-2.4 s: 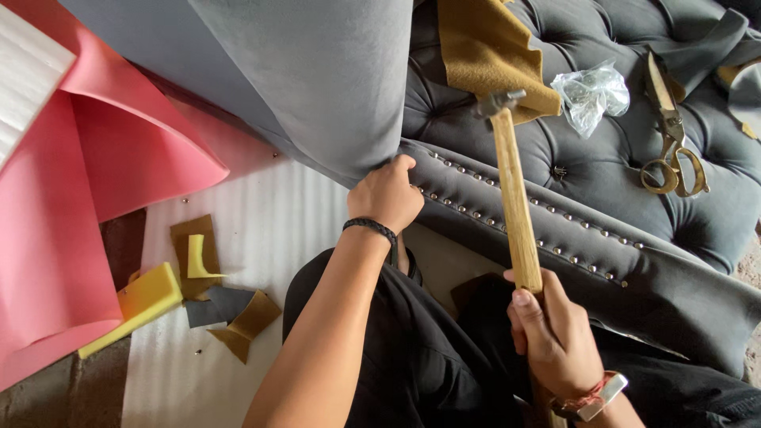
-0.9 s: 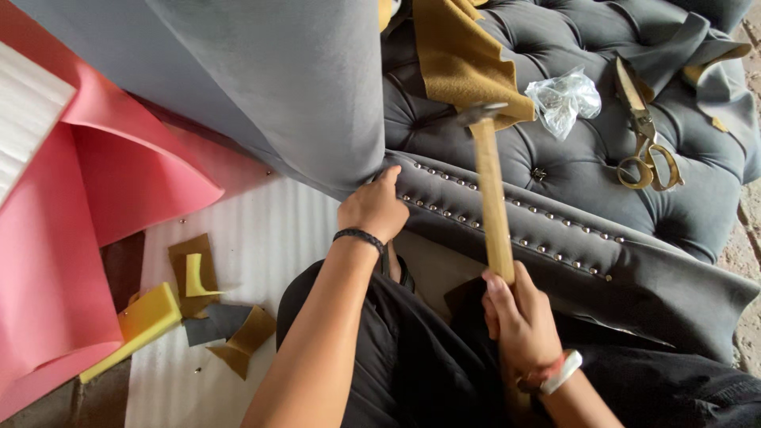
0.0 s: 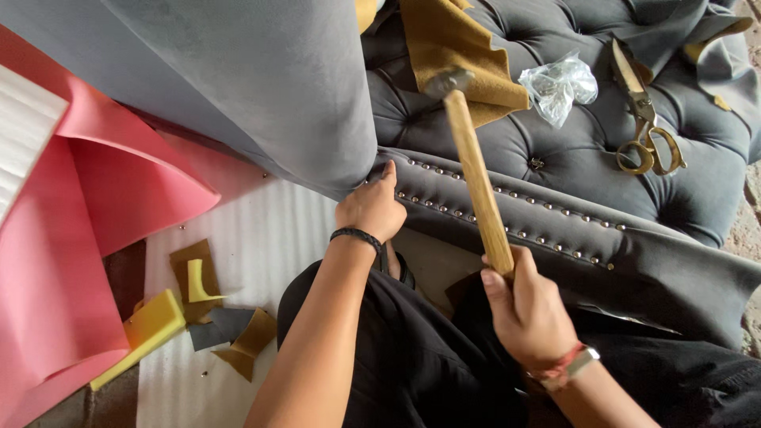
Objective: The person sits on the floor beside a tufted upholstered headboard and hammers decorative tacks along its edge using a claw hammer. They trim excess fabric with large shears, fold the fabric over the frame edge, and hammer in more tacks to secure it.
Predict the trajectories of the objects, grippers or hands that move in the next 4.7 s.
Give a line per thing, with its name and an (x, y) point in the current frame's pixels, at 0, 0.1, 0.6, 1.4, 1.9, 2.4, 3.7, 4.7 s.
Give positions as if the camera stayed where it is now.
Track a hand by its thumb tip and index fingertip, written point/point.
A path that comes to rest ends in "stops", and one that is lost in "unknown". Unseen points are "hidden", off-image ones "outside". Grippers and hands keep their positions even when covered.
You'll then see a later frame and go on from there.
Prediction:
wooden-handled claw hammer: (490, 224) (476, 247) (473, 253) (564, 195) (557, 193) (557, 185) (414, 136) (487, 195)
left hand: (387, 203)/(389, 159) (388, 203)/(387, 160) (384, 206)/(385, 158) (396, 169)/(392, 163) (503, 161)/(501, 159) (489, 153)/(496, 153) (386, 189)/(388, 151) (373, 154)/(371, 155)
right hand: (486, 258)/(494, 246) (470, 265)/(493, 272) (468, 265)/(489, 270) (532, 203)/(535, 204) (527, 204)/(525, 203) (525, 195)/(520, 200) (397, 150)/(402, 154) (474, 210)/(472, 212)

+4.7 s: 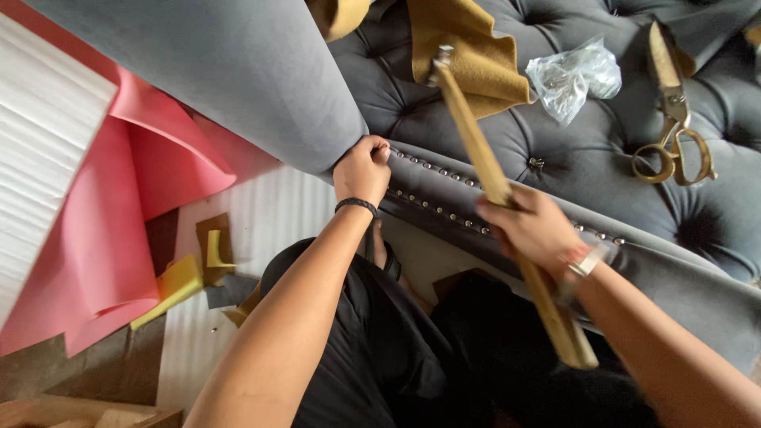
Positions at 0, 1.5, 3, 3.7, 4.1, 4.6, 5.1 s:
wooden-handled claw hammer: (501, 196) (470, 229) (479, 200) (470, 244) (453, 262) (466, 230) (463, 254)
left hand: (386, 145)/(386, 145) (398, 134)/(390, 132) (389, 178)/(379, 129) (392, 194)/(402, 145) (393, 195)/(399, 142) (387, 192)/(396, 143) (388, 187)/(394, 141)
right hand: (483, 210)/(483, 213) (471, 228)/(486, 243) (495, 231)/(494, 239) (484, 267)/(484, 262) (469, 274)/(477, 290) (477, 259)/(470, 254) (471, 258)/(467, 278)

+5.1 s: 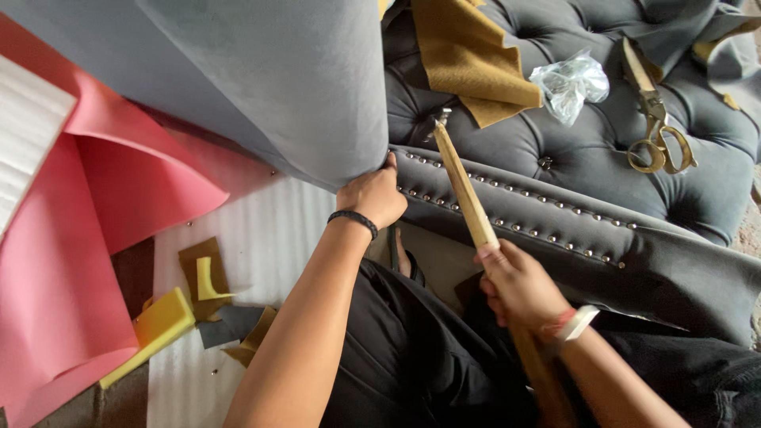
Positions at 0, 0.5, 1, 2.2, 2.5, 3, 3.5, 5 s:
wooden-handled claw hammer: (489, 246) (524, 204) (612, 159) (418, 122) (468, 108) (479, 106) stops
left hand: (387, 194)/(386, 150) (384, 193)/(387, 143) (412, 184)/(411, 152) (377, 202)/(381, 205) (401, 209)/(405, 216) (391, 190)/(398, 186) (425, 228)/(423, 220) (382, 214)/(383, 162)
right hand: (480, 253)/(475, 273) (523, 226)/(512, 232) (571, 191)/(573, 189) (400, 151)/(405, 142) (465, 130)/(476, 95) (409, 190)/(402, 192) (399, 149)/(399, 155) (400, 153)/(391, 147)

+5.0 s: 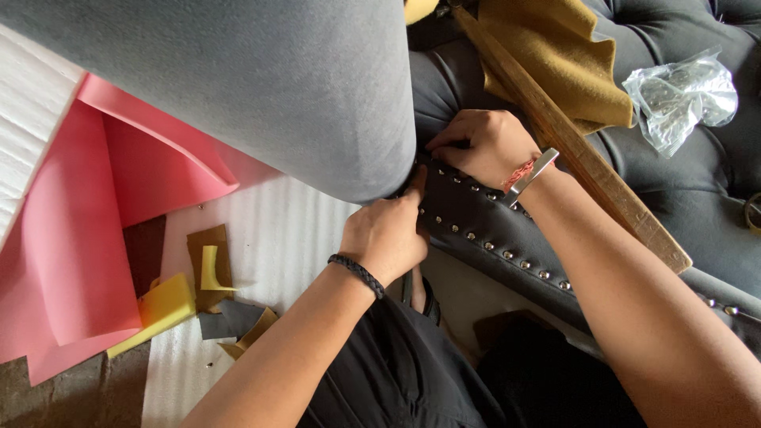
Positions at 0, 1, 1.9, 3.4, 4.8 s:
left hand: (410, 230)/(420, 165) (408, 233)/(417, 166) (412, 216)/(415, 152) (421, 210)/(420, 144) (421, 143)/(411, 140)
right hand: (443, 156)/(433, 146) (440, 157)/(431, 149) (439, 159)/(429, 152) (434, 147)/(435, 155) (419, 137)/(429, 148)

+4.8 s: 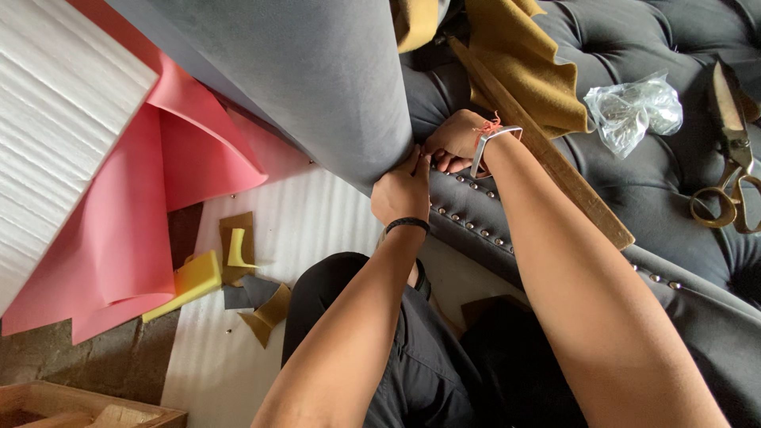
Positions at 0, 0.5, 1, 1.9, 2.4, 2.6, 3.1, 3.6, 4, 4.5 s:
wooden-handled claw hammer: (537, 143) (529, 131) (530, 243) (520, 253) (517, 252) (519, 256) (518, 253) (509, 237) (514, 246) (512, 258)
left hand: (427, 153)/(418, 151) (425, 153)/(421, 149) (427, 146)/(422, 144) (424, 145)/(417, 145) (422, 145)/(417, 143) (417, 151)/(418, 145) (417, 192)/(410, 158) (407, 193)/(414, 163) (412, 188)/(415, 160) (413, 187)/(418, 160)
right hand: (426, 149)/(435, 159) (522, 161)/(548, 127) (533, 273)/(543, 268) (514, 261)/(527, 286) (512, 260)/(524, 281) (514, 265)/(524, 288) (514, 275)/(540, 294) (525, 269)/(544, 266) (520, 275)/(546, 286) (519, 274)/(538, 287)

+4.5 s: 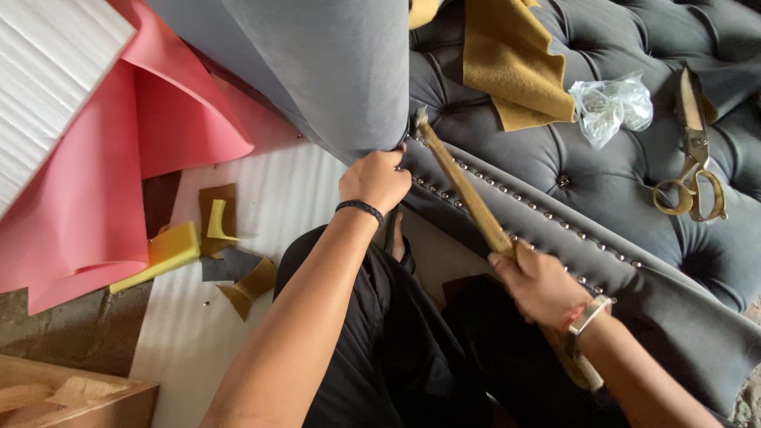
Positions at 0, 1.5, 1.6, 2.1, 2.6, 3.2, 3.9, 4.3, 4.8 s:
wooden-handled claw hammer: (496, 238) (555, 200) (575, 226) (565, 258) stops
studded grey fabric edge strip: (618, 283) (618, 283) (618, 283) (618, 283) (622, 327) (647, 375) (631, 363) (614, 319) (619, 316)
left hand: (402, 171)/(407, 146) (516, 202)/(514, 149) (508, 193)/(509, 145) (475, 168)/(464, 165) (591, 293)/(603, 273) (631, 323)/(650, 333) (686, 355)/(680, 330) (660, 393)/(691, 371) (667, 412)/(704, 373)
right hand: (497, 258)/(513, 270) (602, 265)/(633, 231) (651, 288)/(679, 258) (751, 407)/outside (667, 368)/(680, 379) (664, 397)/(678, 388) (674, 385)/(683, 400) (678, 374)/(690, 397) (719, 278)/(741, 271)

